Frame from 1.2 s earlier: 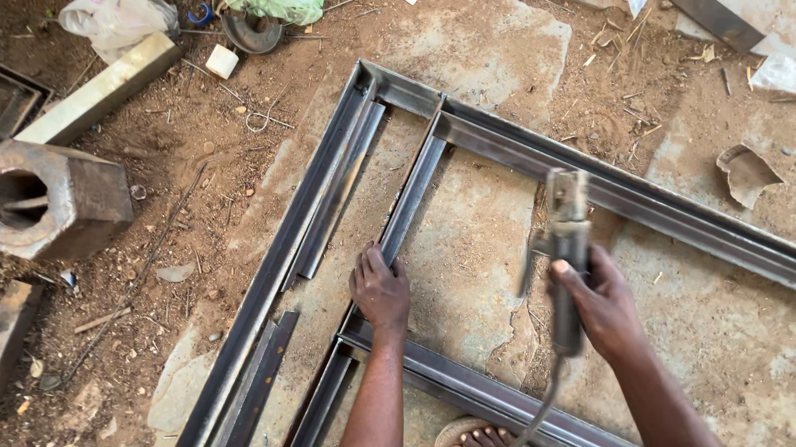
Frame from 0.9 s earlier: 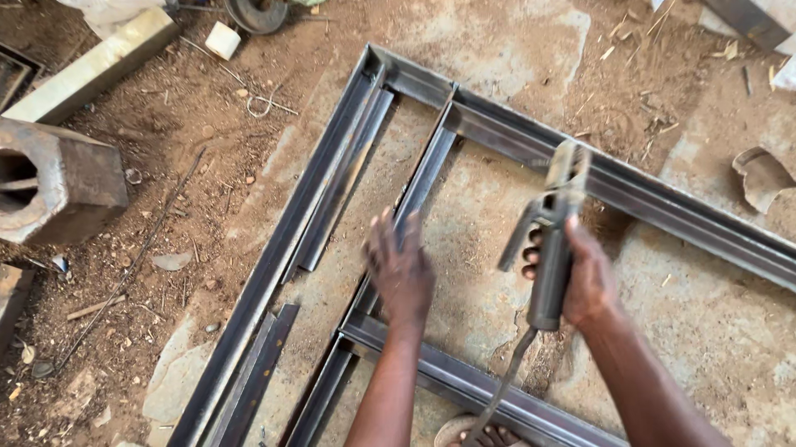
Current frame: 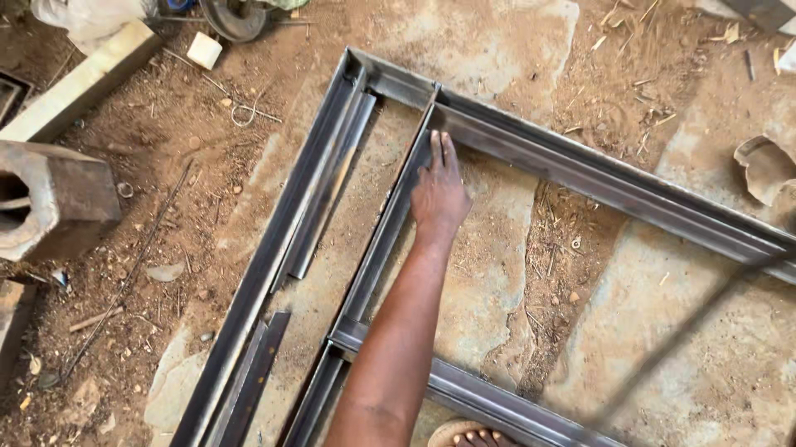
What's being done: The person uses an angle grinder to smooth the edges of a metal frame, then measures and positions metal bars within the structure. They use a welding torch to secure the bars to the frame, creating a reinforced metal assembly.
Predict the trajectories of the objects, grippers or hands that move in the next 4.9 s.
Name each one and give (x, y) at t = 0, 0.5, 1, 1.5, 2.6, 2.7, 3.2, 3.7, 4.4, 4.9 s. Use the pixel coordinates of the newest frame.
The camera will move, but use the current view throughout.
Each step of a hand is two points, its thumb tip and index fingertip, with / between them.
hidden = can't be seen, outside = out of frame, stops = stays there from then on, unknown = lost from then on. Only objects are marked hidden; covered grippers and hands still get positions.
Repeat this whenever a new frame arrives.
welding electrode holder with cable: (553, 227) (572, 197) (551, 195) (498, 181) (477, 186) (478, 187) (478, 189) (469, 192) (472, 191) (601, 312)
left hand: (454, 187)/(440, 130) (460, 186)/(436, 135) (422, 241)/(417, 235) (361, 305)/(352, 302) (356, 307)/(356, 306) (356, 305)/(355, 304) (357, 308)/(353, 305) (355, 310)/(352, 310) (357, 315)/(355, 315) (363, 311)/(360, 311)

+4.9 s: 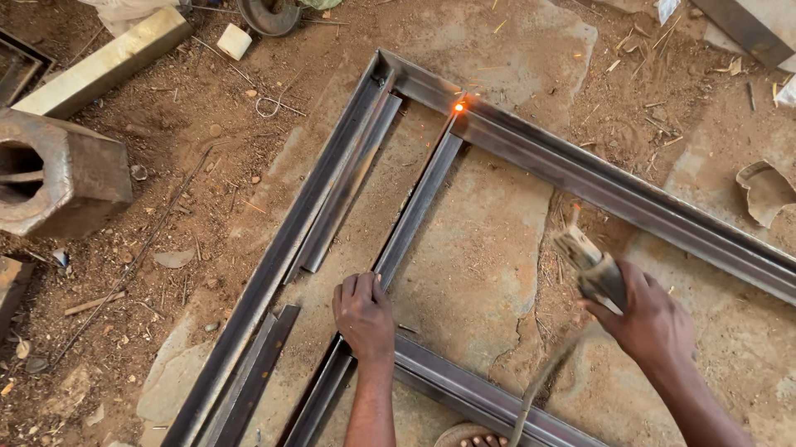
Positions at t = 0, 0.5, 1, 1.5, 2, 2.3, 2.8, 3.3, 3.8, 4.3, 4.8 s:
welding electrode holder with cable: (602, 281) (612, 313) (608, 312) (559, 309) stops
left hand: (373, 278)/(370, 278) (391, 301)/(384, 295) (423, 380)/(415, 382) (427, 372)/(417, 367) (429, 371)/(417, 368) (431, 374)/(419, 373) (435, 375)/(420, 374) (436, 374)/(421, 373) (433, 373)/(419, 373) (434, 376)/(426, 367) (417, 376)/(422, 368)
right hand: (584, 302)/(613, 266) (610, 325)/(626, 298) (617, 321)/(640, 300) (415, 353)/(413, 330) (397, 282)/(408, 280) (390, 277)/(403, 277) (388, 276)/(402, 277) (391, 295)/(405, 286) (423, 378)/(429, 338) (424, 377)/(437, 343) (401, 331)/(383, 324)

